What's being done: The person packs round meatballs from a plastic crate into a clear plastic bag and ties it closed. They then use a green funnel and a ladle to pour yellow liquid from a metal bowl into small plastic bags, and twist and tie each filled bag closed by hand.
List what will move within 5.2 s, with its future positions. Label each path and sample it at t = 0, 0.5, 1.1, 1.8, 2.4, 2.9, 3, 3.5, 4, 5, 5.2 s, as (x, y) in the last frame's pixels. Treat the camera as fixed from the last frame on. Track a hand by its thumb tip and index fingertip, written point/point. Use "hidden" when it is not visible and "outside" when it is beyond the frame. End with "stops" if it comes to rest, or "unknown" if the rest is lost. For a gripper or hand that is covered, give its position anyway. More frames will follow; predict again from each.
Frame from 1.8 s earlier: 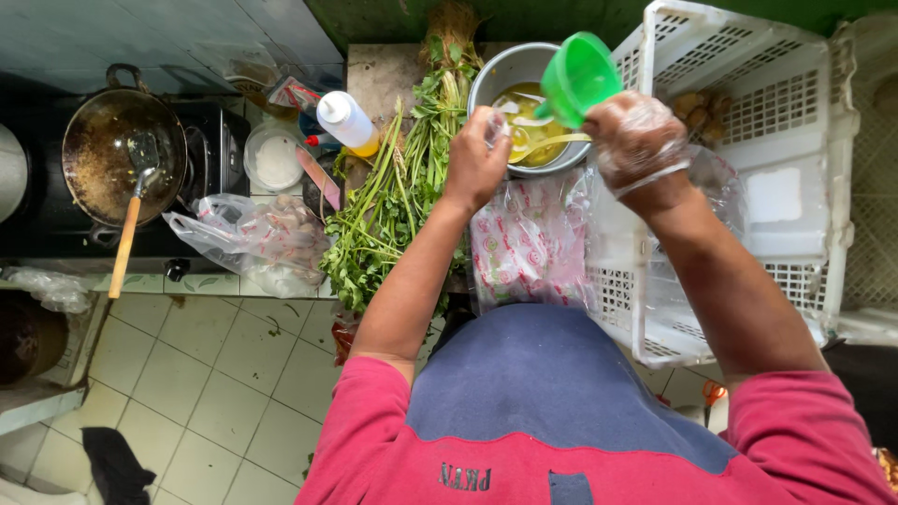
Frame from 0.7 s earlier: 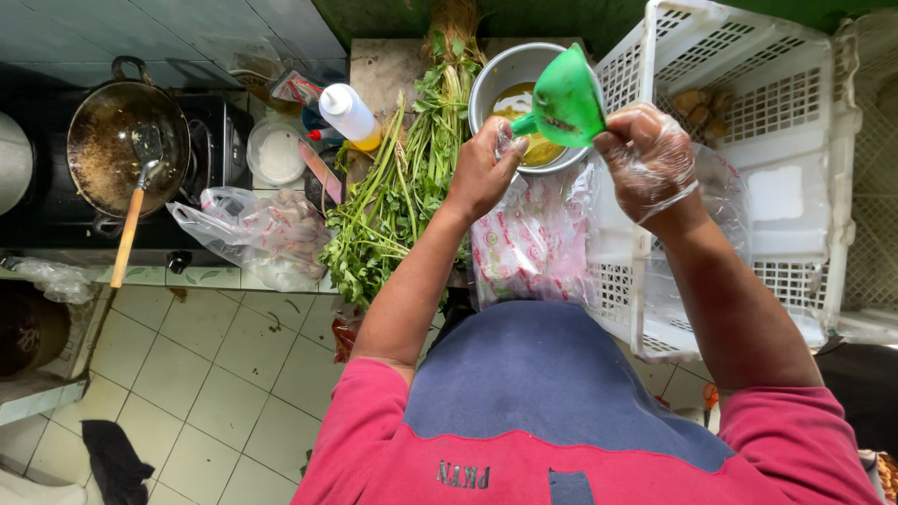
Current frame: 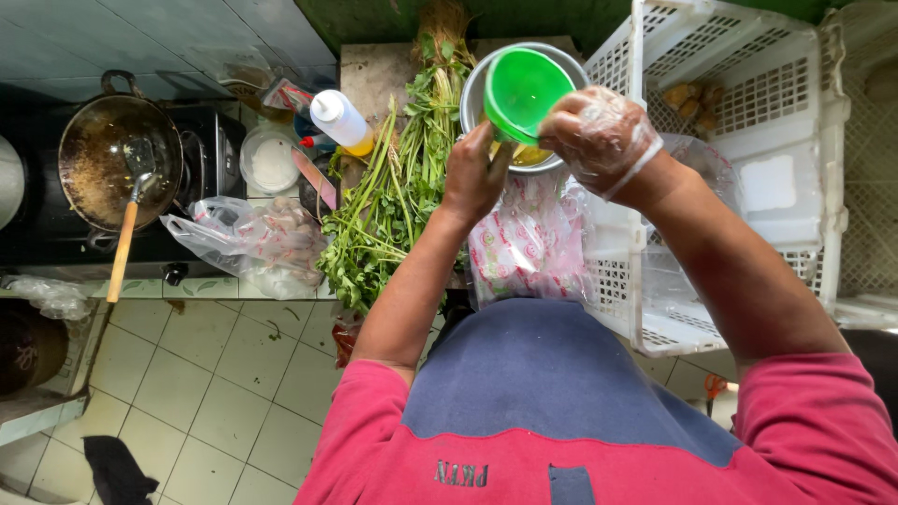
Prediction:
green plastic funnel: (528, 95) (428, 141) (443, 144) (450, 136) (440, 128) (461, 83) (465, 76) (462, 59) (478, 78) (481, 48) (475, 30)
yellow plastic ladle: (512, 137) (512, 137) (541, 118) (540, 107) (534, 113) (522, 140) (504, 143) (512, 120) (548, 89) (566, 73) (531, 134)
small clear plastic bag: (497, 149) hidden hidden hidden hidden hidden hidden hidden hidden hidden (480, 112)
left hand: (513, 140)/(511, 130) (446, 171)/(448, 163) (461, 171)/(466, 170) (470, 167)/(472, 159) (453, 163)/(456, 155) (466, 128)/(466, 148) (469, 122)/(471, 142) (470, 105)/(471, 92) (475, 113)/(469, 91) (493, 102)/(492, 88) (493, 88)/(497, 78)
right hand: (540, 146)/(543, 138) (585, 130)/(589, 136) (593, 125)/(595, 130) (576, 122)/(580, 123) (579, 141)/(579, 143) (560, 172)/(558, 164) (551, 171)/(547, 165) (563, 167)/(552, 159) (620, 135)/(609, 128) (600, 161)/(601, 138) (552, 170)/(560, 153)

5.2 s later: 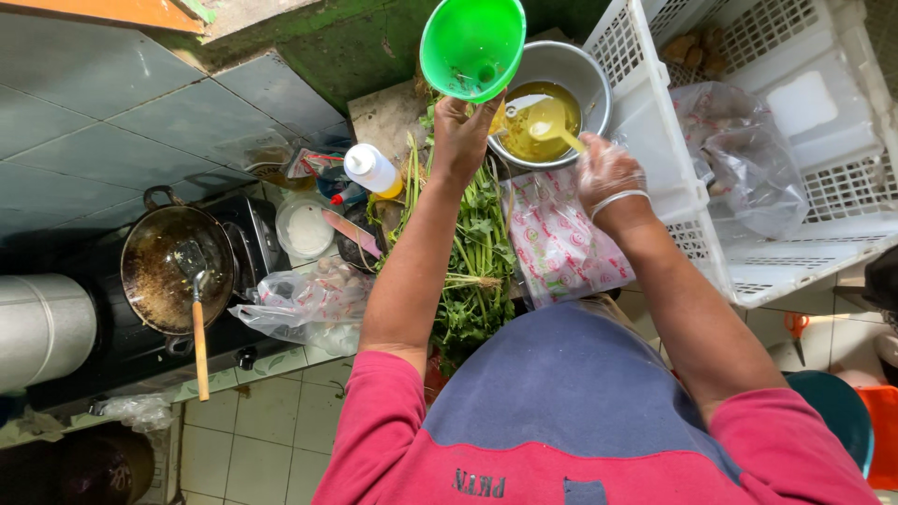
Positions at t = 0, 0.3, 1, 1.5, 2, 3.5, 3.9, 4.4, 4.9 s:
green plastic funnel: (473, 46) (490, 50) (553, 37) outside (545, 70) (523, 122) (534, 121) stops
yellow plastic ladle: (550, 125) (561, 110) stops
small clear plastic bag: (497, 119) (513, 116) (551, 107) (508, 99) (485, 113) (489, 129) (527, 127) (537, 121) (554, 105)
left hand: (503, 93)/(505, 83) (518, 95)/(521, 85) (565, 90)/(563, 70) (517, 81)/(519, 72) (485, 100)/(492, 90) (491, 117)/(499, 107) (530, 121)/(536, 115) (536, 117)/(539, 123) (548, 114)/(549, 119)
right hand: (581, 152)/(583, 134) (580, 124)/(611, 60) (611, 57)/(618, 49) (613, 41)/(625, 38) (557, 98)/(562, 90) (542, 135)/(538, 137) (538, 128)/(528, 99) (625, 10)/(617, 12) (582, 64)/(583, 64)

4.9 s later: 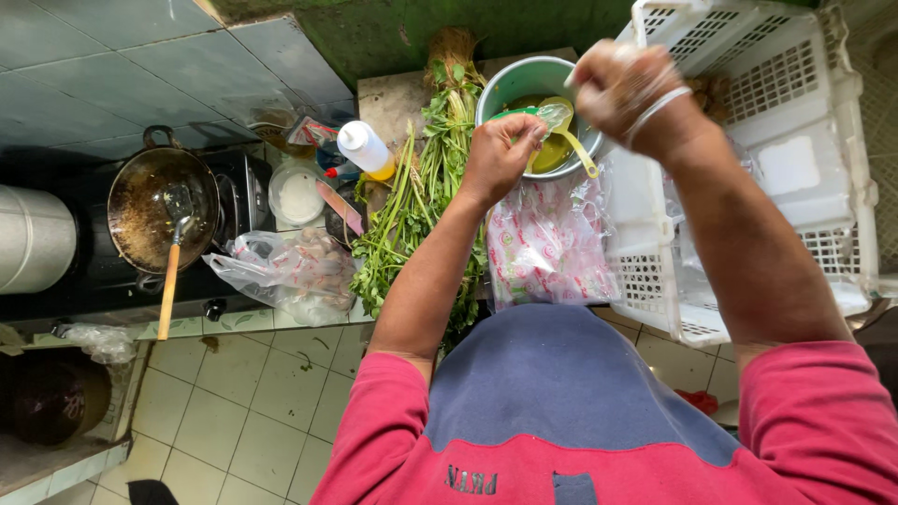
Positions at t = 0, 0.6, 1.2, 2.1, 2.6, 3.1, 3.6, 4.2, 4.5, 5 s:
small clear plastic bag: (549, 121) (550, 101) (553, 86) (557, 73) (567, 71) (565, 76) (562, 79) (547, 93) (537, 118) (545, 153)
left hand: (541, 128)/(542, 133) (540, 112)/(540, 110) (525, 93)/(526, 101) (529, 77)/(528, 87) (538, 73)/(537, 83) (536, 77)/(536, 85) (531, 87)/(533, 91) (484, 119)/(482, 98) (535, 108)/(539, 90) (536, 138)/(551, 139)
right hand: (576, 85)/(578, 86) (558, 83)/(557, 77) (567, 80)/(566, 71) (566, 71)/(564, 62) (575, 65)/(573, 57) (571, 70)/(570, 65) (574, 65)/(572, 63) (567, 59)/(556, 61) (541, 83)/(543, 72) (553, 138)/(556, 114)

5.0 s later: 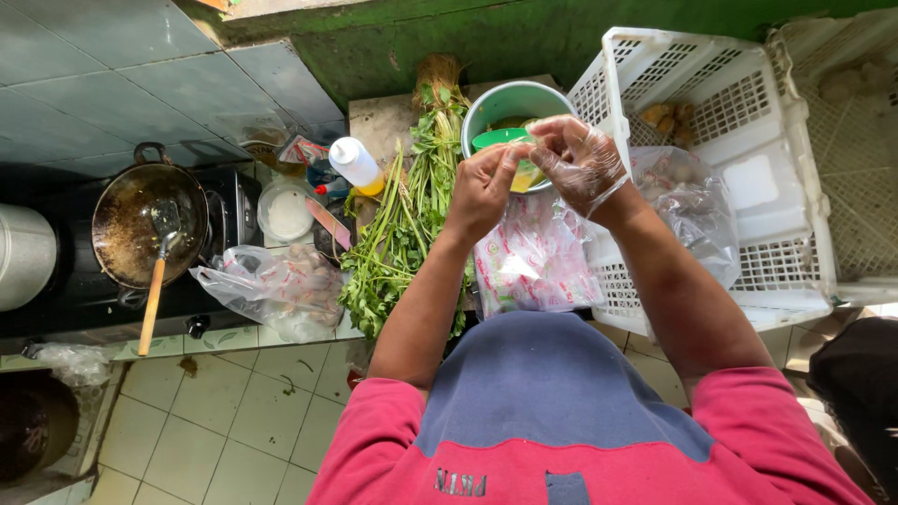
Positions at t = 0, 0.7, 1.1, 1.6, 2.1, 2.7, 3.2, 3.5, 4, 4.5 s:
small clear plastic bag: (525, 168) (532, 163) (536, 166) (536, 168) (551, 200) (539, 188) (647, 200) (760, 251) (774, 243) (659, 204)
left hand: (517, 154)/(530, 156) (527, 160)/(529, 140) (530, 167)/(539, 157) (540, 159)/(537, 151) (540, 180)/(539, 175) (530, 184)/(530, 177) (591, 109)/(571, 64) outside outside (663, 203)/(676, 167)
right hand: (532, 154)/(535, 133) (538, 149)/(542, 144) (541, 149)/(546, 147) (545, 158)/(550, 150) (534, 169)/(537, 161) (538, 157)/(543, 158) (683, 178)/(698, 175) (813, 224)/(834, 225) (817, 231)/(831, 233) (671, 181)/(671, 182)

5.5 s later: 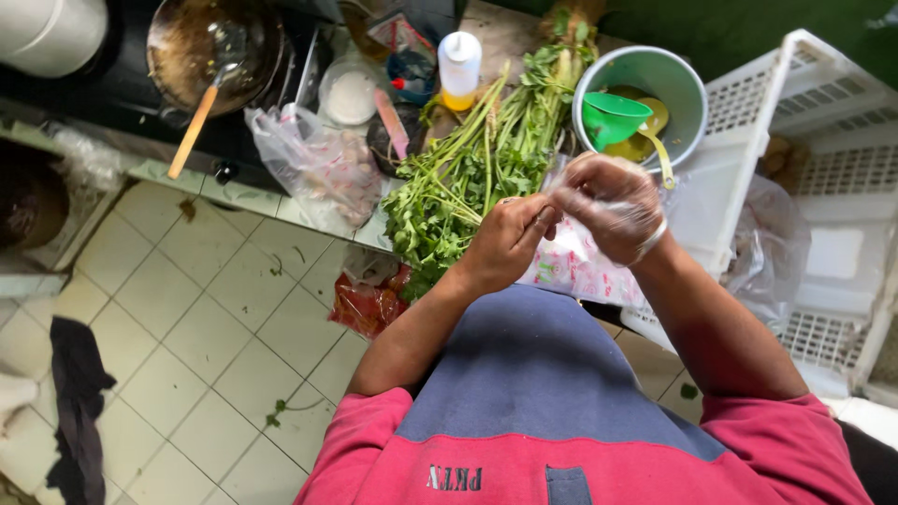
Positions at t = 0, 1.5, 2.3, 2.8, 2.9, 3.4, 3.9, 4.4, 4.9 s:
small clear plastic bag: (556, 194) (591, 225) (624, 244) (605, 243) (602, 242) (591, 216) (605, 246) (595, 247) (626, 215)
left hand: (555, 210)/(555, 223) (601, 211)/(600, 228) (621, 243)/(634, 249) (611, 236)/(617, 253) (609, 235)/(614, 252) (590, 223)/(602, 231) (597, 240)/(596, 246) (599, 232)/(601, 247) (613, 221)/(620, 196)
right hand: (559, 197)/(567, 190) (703, 202)/(687, 188) (654, 212)/(633, 226) (661, 204)/(629, 226) (659, 201)/(628, 223) (616, 229)/(614, 196) (626, 244)/(642, 249) (630, 242)/(630, 210) (640, 224)/(646, 222)

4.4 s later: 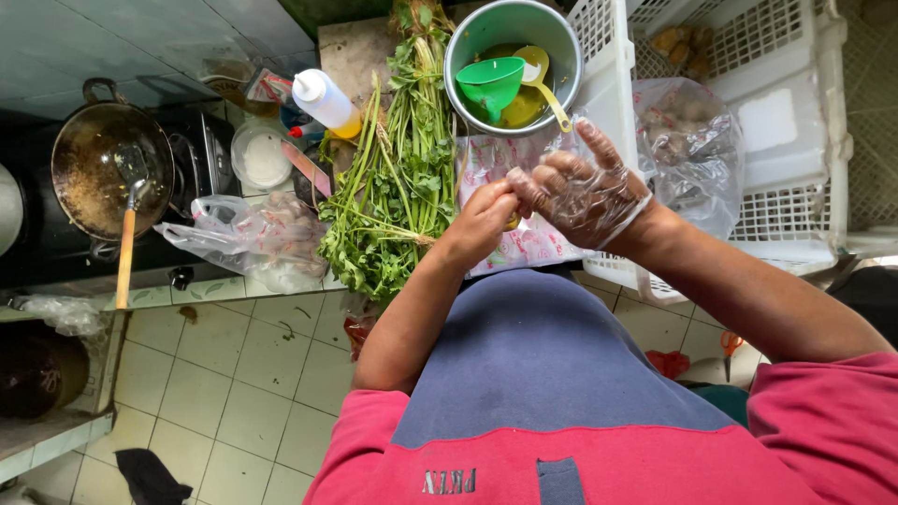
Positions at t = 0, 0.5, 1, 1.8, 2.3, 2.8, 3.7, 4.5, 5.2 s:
small clear plastic bag: (514, 216) (523, 177) (539, 184) (525, 216) (527, 210) (516, 166) (482, 229) (508, 232) (489, 208)
left hand: (518, 198)/(527, 211) (511, 188)/(509, 161) (539, 195)/(543, 180) (529, 207)/(538, 217) (521, 209)/(530, 202) (519, 180)/(542, 181) (464, 245)/(466, 238) (484, 226)/(485, 219) (482, 211)/(482, 207)
right hand: (537, 201)/(519, 172) (542, 178)/(545, 175) (558, 190)/(562, 190) (554, 188)/(561, 186) (539, 211)/(541, 203) (532, 197)/(534, 181) (487, 236)/(483, 234) (514, 209)/(517, 205) (493, 204)/(496, 200)

